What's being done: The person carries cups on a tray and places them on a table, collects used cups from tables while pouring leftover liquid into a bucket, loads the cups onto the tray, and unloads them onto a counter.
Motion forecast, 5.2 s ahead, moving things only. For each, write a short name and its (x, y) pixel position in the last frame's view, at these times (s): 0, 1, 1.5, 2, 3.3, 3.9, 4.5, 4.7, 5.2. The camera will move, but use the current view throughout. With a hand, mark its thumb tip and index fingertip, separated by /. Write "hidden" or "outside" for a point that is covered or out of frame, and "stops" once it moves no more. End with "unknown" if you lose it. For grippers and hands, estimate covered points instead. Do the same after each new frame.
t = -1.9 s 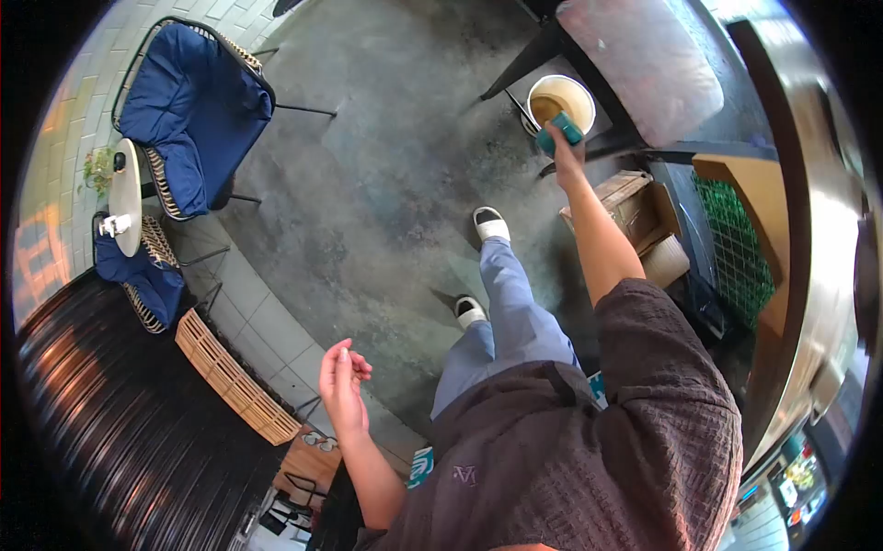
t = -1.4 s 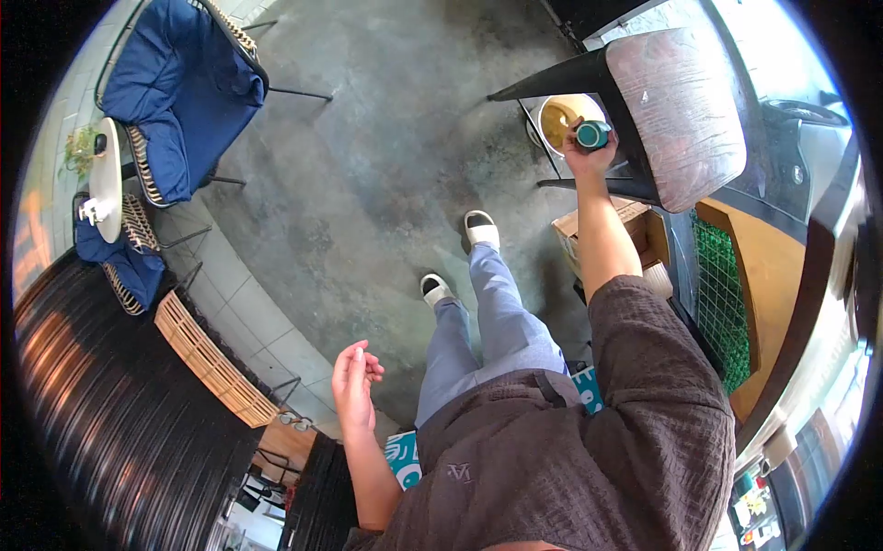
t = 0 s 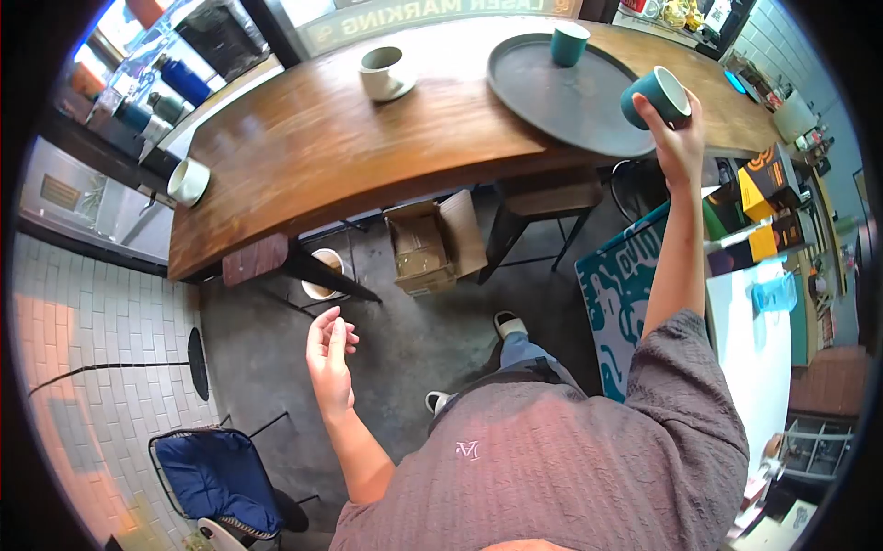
teal cup: (655, 99) (617, 60) stops
left hand: (339, 321)/(342, 309) (453, 191)/(442, 180) (354, 443)/(354, 436) outside outside outside outside stops
right hand: (642, 96)/(665, 81) (620, 56)/(656, 34) (471, 220)/(483, 222) (254, 485)/(251, 479) outside/(203, 549) (207, 544)/(208, 538) (210, 537)/(216, 536) (210, 534)/(216, 535) (204, 545)/(211, 545)

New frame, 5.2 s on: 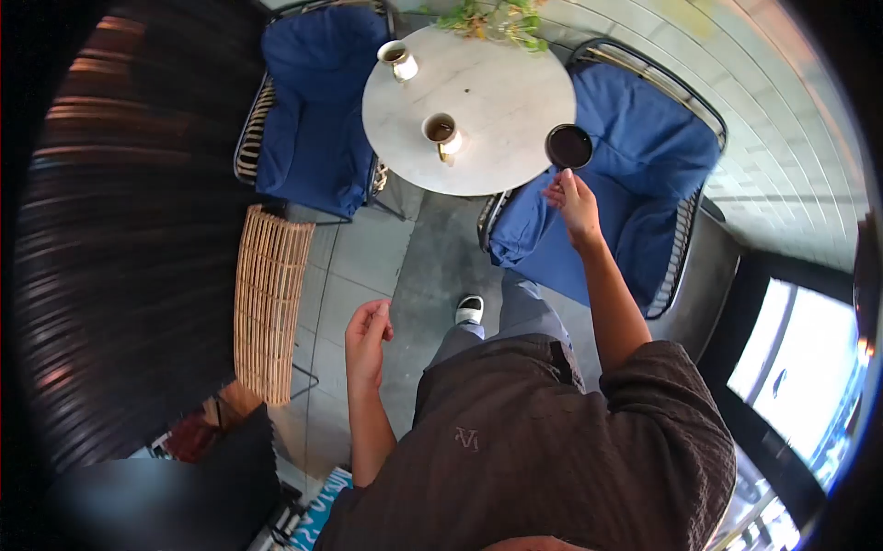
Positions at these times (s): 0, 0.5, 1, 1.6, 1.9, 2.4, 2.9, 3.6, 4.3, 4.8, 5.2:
black cup with handle: (568, 146) (610, 389) (608, 530) (621, 550) (643, 522) (654, 470) (653, 463) (654, 464) outside outside outside
left hand: (383, 307)/(388, 303) (517, 387)/(522, 372) (610, 526)/(614, 513) (630, 547)/(630, 538) (663, 515)/(656, 508) (653, 473)/(644, 466) (630, 478)/(622, 473) (607, 491)/(600, 484) outside outside outside
right hand: (569, 171)/(554, 178) (599, 415)/(580, 414) (591, 539)/(580, 536) outside/(602, 550) (632, 527)/(628, 522) (651, 470)/(648, 467) (648, 462)/(643, 465) (650, 469)/(648, 469) outside outside outside

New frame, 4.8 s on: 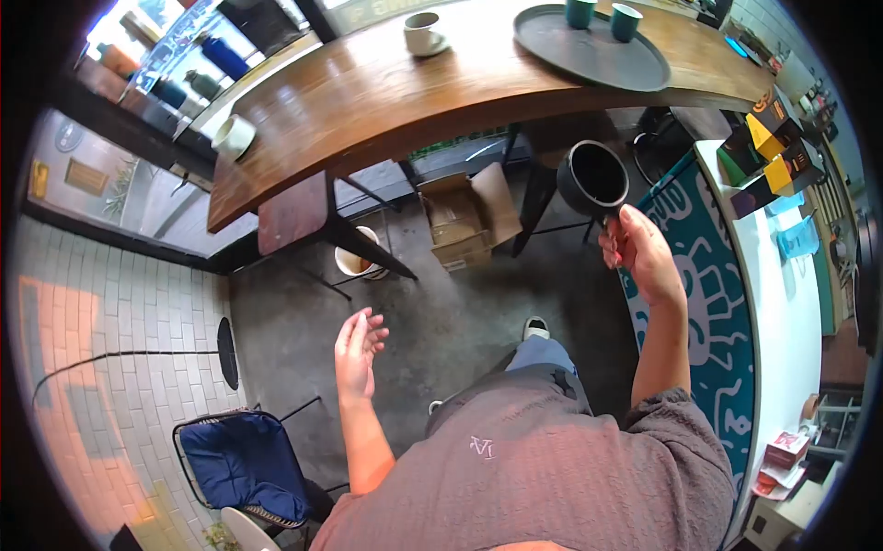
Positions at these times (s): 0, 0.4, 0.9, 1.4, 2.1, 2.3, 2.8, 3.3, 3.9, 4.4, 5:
black cup with handle: (593, 178) (620, 33) (544, 13) (540, 14) (538, 16) (538, 16) (538, 16) hidden hidden hidden hidden
left hand: (360, 319)/(369, 311) (450, 196)/(451, 189) (416, 116)/(417, 109) (423, 113)/(422, 109) (474, 321)/(467, 311) (442, 432)/(437, 419) outside outside outside outside outside
right hand: (626, 210)/(613, 232) (648, 47)/(640, 64) (555, 13)/(555, 27) (547, 11)/(549, 31) (535, 127)/(524, 134) (495, 207)/(493, 214) (320, 525)/(321, 522) (250, 525)/(258, 523) outside outside outside

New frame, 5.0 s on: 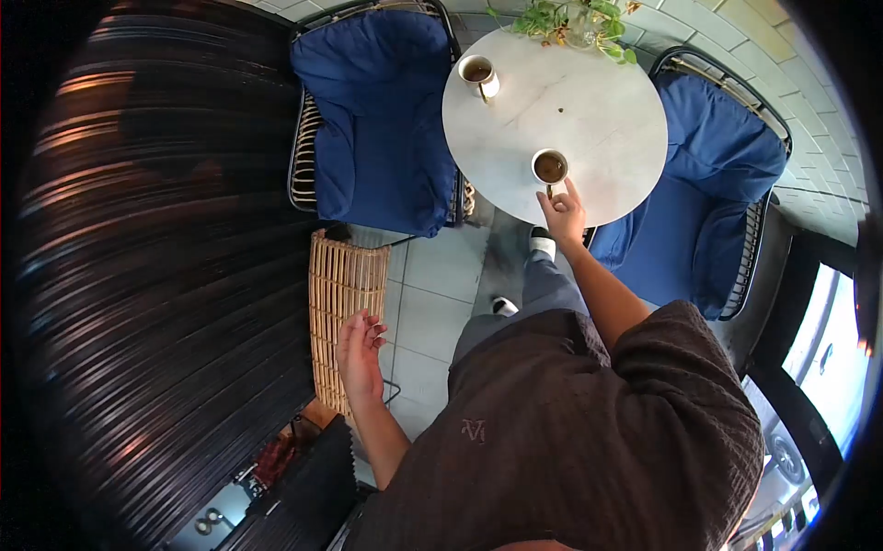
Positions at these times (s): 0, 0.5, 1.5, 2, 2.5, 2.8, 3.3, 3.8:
white mug with gold handle: (549, 168) (553, 170) (534, 454) outside outside outside (696, 497) (718, 445)
left hand: (357, 322)/(364, 313) (336, 254)/(347, 248) (515, 428)/(529, 416) outside outside outside/(637, 546) (687, 507)/(683, 494) (675, 491)/(668, 485)
right hand: (540, 197)/(553, 192) (531, 184)/(542, 180) (520, 454)/(520, 462) (505, 548)/outside outside (617, 550)/outside (689, 495)/(680, 501) (712, 448)/(711, 447)

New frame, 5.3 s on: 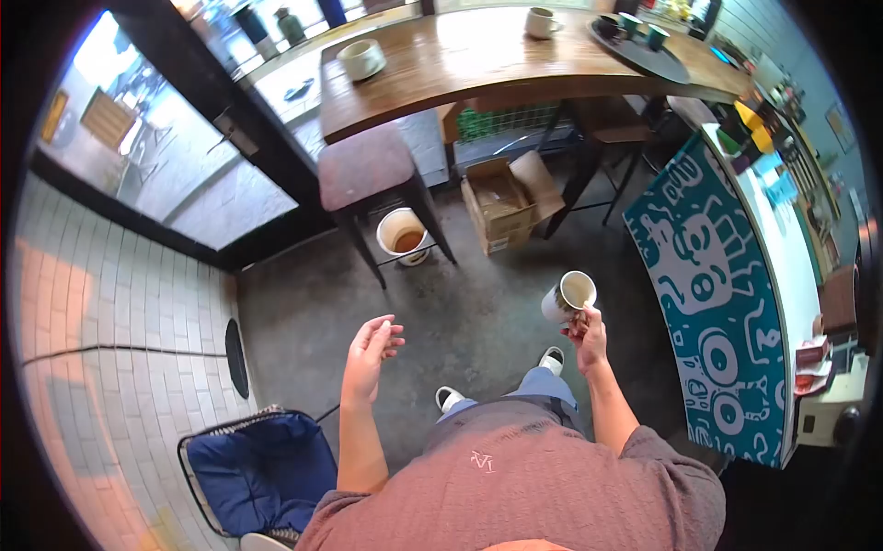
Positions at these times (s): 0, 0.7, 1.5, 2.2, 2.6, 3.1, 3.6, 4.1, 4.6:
white mug with gold handle: (570, 296) (738, 235) (677, 53) (643, 37) (643, 38) (643, 38) hidden hidden hidden
left hand: (386, 325)/(394, 318) (641, 199)/(636, 199) (644, 62)/(635, 51) (653, 82)/(634, 69) (662, 134)/(648, 130) (664, 368)/(643, 382) (641, 538)/(637, 542) outside outside
right hand: (589, 304)/(585, 328) (749, 250)/(744, 261) (695, 52)/(691, 63) (658, 33)/(657, 50) (688, 34)/(683, 37) (680, 149)/(675, 142) (557, 488)/(548, 493) outside outside

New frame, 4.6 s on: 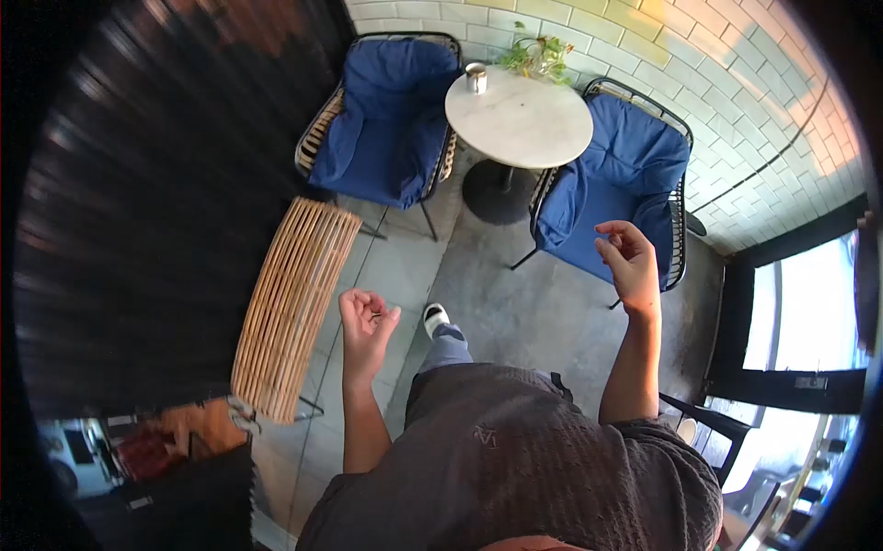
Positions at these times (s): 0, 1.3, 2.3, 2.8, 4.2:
white mug with gold handle: (476, 79) (477, 77) (493, 107) (527, 288) (705, 488)
left hand: (388, 308)/(373, 297) (363, 81)/(360, 78) (408, 81)/(408, 81) (530, 264)/(550, 277) (720, 449)/(714, 444)
right hand: (600, 240)/(598, 231) (464, 82)/(469, 92) (474, 114)/(484, 120) (497, 300)/(501, 320) (695, 489)/(688, 499)

